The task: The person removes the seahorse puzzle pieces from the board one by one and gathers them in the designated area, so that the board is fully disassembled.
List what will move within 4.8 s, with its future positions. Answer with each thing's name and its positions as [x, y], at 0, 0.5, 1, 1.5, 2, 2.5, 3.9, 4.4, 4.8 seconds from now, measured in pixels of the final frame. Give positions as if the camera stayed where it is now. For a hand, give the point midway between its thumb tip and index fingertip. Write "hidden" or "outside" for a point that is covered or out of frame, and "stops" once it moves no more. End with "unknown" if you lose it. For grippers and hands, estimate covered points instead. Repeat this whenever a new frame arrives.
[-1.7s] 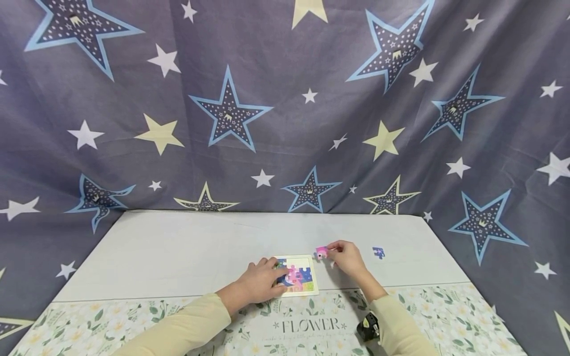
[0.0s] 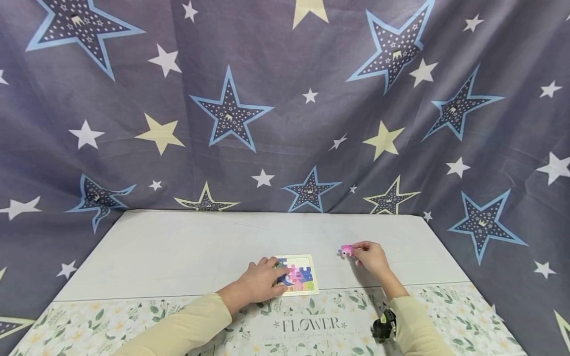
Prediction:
pink seahorse-head puzzle piece: [346, 251] [351, 251] [355, 249] stops
right hand: [347, 248] [352, 249] [357, 248] [359, 248] [360, 249] stops

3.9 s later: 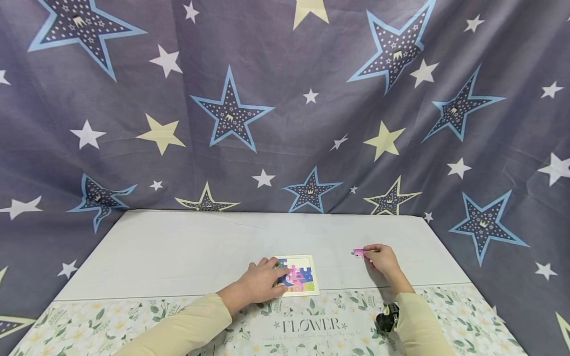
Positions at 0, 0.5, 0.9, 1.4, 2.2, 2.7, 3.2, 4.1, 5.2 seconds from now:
right hand: [359, 251] [357, 253] [357, 253] [358, 253] [348, 248] [330, 249] [316, 252] [299, 260] [284, 264]

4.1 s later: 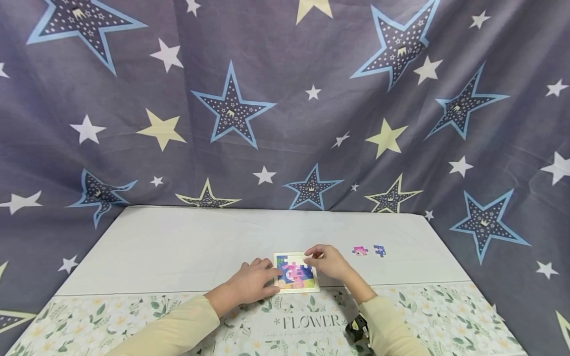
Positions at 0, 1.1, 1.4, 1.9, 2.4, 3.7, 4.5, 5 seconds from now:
right hand: [299, 257] [285, 261] stops

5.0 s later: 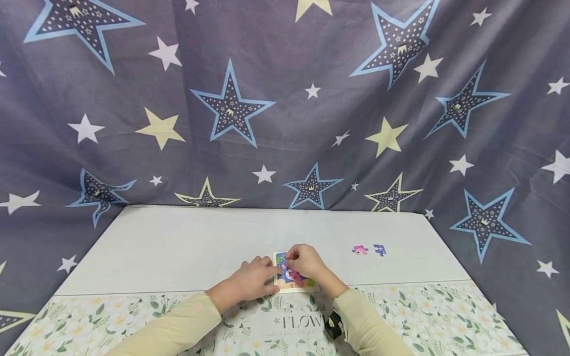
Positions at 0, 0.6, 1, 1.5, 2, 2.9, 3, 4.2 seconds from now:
green and blue corner puzzle piece: [281, 258] [282, 257] [285, 256] [289, 255] [293, 254] hidden hidden [311, 252]
right hand: [281, 260] [282, 258] [285, 257] [289, 256] [293, 255] unknown

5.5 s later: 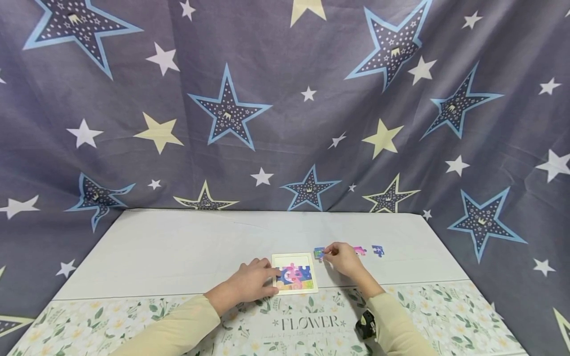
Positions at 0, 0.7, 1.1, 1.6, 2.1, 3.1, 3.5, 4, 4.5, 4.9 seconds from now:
green and blue corner puzzle piece: [319, 253] [326, 252] [330, 251] [336, 251] [342, 250] stops
right hand: [319, 254] [325, 254] [329, 253] [335, 252] [340, 251] stops

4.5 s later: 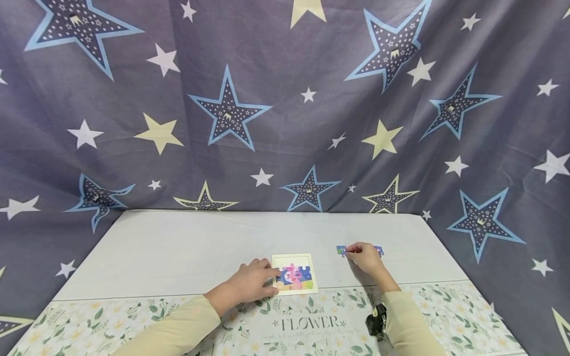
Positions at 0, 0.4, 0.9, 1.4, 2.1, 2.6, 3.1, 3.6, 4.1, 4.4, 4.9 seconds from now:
left hand: [275, 281] [275, 281] [275, 281] [275, 280] [283, 280] [290, 282] stops
right hand: [341, 252] [341, 252] [341, 252] [341, 250] [329, 253] [314, 262] [304, 267] stops

